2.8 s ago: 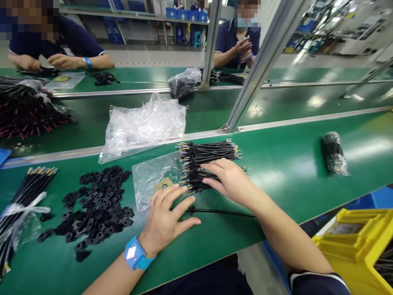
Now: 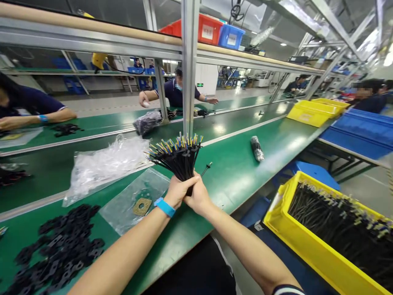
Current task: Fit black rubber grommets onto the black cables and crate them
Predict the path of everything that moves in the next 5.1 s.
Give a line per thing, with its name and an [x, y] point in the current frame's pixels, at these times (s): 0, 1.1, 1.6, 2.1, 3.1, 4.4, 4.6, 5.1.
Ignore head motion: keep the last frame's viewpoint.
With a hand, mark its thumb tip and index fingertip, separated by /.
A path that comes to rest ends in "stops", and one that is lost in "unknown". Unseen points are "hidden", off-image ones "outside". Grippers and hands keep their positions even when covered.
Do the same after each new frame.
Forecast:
bunch of black cables with grommets: [181, 164] [188, 173] [190, 174] [248, 181] [313, 200] [313, 204] [316, 203] hidden
left hand: [199, 176]/[193, 171] [198, 173]/[198, 172] [205, 193]/[200, 181] [230, 201]/[227, 192] [306, 214]/[305, 204] [290, 220]/[291, 210] [286, 249]/[290, 226] [134, 228]/[134, 217]
right hand: [182, 197]/[183, 171] [192, 162]/[194, 161] [183, 195]/[192, 170] [223, 188]/[224, 176] [306, 198]/[310, 196] [296, 194]/[300, 182] [295, 196]/[294, 189] [239, 162]/[244, 156]

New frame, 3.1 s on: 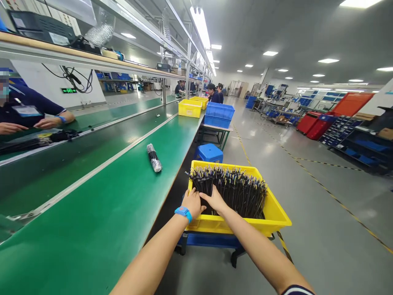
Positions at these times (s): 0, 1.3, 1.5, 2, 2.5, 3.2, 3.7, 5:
bundle of plain black cables: [154, 158] [154, 158] [154, 158] [154, 158] [154, 158] outside hidden hidden
left hand: [207, 202]/[204, 193] [196, 223]/[196, 209] [194, 272]/[192, 238] unknown
right hand: [202, 188]/[205, 183] [197, 189]/[195, 177] [195, 193]/[192, 187] [131, 195]/[139, 181] [123, 169]/[128, 163] outside unknown

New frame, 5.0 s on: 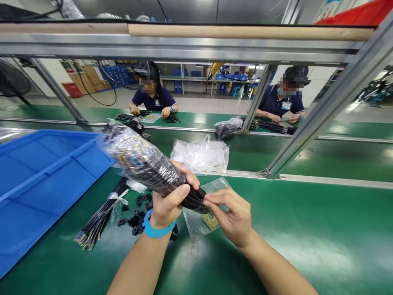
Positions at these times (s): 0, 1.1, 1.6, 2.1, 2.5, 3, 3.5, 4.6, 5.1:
bundle of plain black cables: [157, 170] [121, 171] [167, 169] [168, 160] [177, 169] [181, 175] [161, 163] [173, 168] [125, 165]
clear plastic end wrap: [201, 202] [165, 187] [194, 216] [204, 195] [203, 212] [198, 217] [198, 187] [215, 185] [193, 167]
clear plastic end wrap: [132, 153] [79, 156] [148, 143] [146, 144] [160, 145] [172, 148] [141, 148] [144, 155] [86, 164]
left hand: [189, 186]/[185, 174] [111, 154]/[114, 156] [179, 164]/[176, 161] [185, 163]/[179, 154] [184, 156]/[184, 159] [187, 154]/[189, 162] [164, 153]/[164, 156] [160, 152]/[164, 156] [98, 153]/[115, 157]
right hand: [206, 201]/[205, 202] [210, 201]/[205, 196] [206, 210]/[197, 207] [212, 199]/[201, 194] [214, 205]/[205, 205] [210, 217]/[209, 220] [205, 197]/[201, 185] [227, 180]/[228, 185] [274, 166]/[276, 169]

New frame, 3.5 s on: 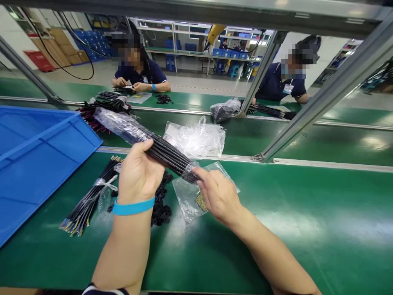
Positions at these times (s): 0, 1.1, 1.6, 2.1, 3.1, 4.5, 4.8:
bundle of plain black cables: [150, 146] [165, 152] [103, 147] [115, 148] [55, 155] [222, 184] [225, 184]
clear plastic end wrap: [192, 172] [210, 170] [187, 151] [185, 161] [204, 105] hidden hidden
clear plastic end wrap: [120, 125] [125, 134] [44, 144] [55, 138] outside [244, 175] [251, 171]
left hand: [152, 133]/[151, 137] [146, 132]/[151, 137] [62, 131]/[87, 136] [91, 129]/[107, 137] [3, 133]/[30, 148] [220, 201]/[219, 153] [217, 199]/[219, 165]
right hand: [200, 183]/[194, 170] [223, 164]/[223, 170] [272, 151]/[273, 154] [221, 148]/[213, 155] [195, 94]/[198, 90] [277, 154]/[250, 157] [313, 143]/[286, 153]

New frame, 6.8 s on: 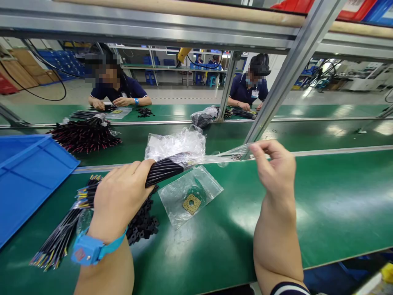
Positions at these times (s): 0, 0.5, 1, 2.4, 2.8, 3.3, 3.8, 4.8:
bundle of plain black cables: [144, 176] [146, 188] [120, 167] [117, 201] [184, 222] [229, 230] [233, 222] [227, 230]
single black cable: hidden hidden [174, 212] [166, 217] [216, 248] hidden hidden hidden
clear plastic end wrap: [212, 157] [255, 168] [189, 119] hidden hidden hidden hidden hidden
left hand: [148, 177]/[152, 167] [147, 193]/[158, 177] [130, 177]/[119, 175] [148, 205]/[141, 191] [199, 218]/[192, 204] [247, 231]/[237, 217] [230, 282]/[231, 257] [195, 231]/[192, 203]
right hand: [249, 143]/[248, 149] [293, 133]/[288, 147] [204, 81]/[189, 89] [184, 212]/[186, 213] [199, 213]/[204, 216] [215, 237]/[211, 205] [223, 237]/[213, 221] [220, 210]/[219, 216]

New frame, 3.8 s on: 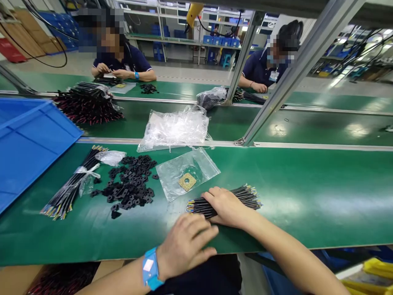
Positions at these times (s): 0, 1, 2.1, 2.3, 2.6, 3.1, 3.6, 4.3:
bundle of plain black cables: [224, 202] [218, 208] [214, 199] stops
single black cable: hidden hidden [220, 181] [222, 182] [221, 182] [209, 184] [210, 185] [204, 193]
black rubber grommet: hidden hidden [155, 180] [157, 171] [173, 167] [178, 180] [179, 184] [185, 194]
left hand: [212, 252]/[217, 232] [186, 205]/[186, 180] [157, 177]/[157, 178] [160, 168]/[160, 167] [173, 163]/[172, 163] [177, 171]/[178, 174] [181, 177]/[179, 179] [188, 191]/[187, 186]
right hand: [212, 215]/[205, 200] [214, 190]/[212, 196] [206, 182]/[200, 184] [204, 182]/[201, 184] [204, 179]/[200, 178] [206, 179]/[197, 176] [207, 184]/[194, 177] [196, 186]/[193, 189]

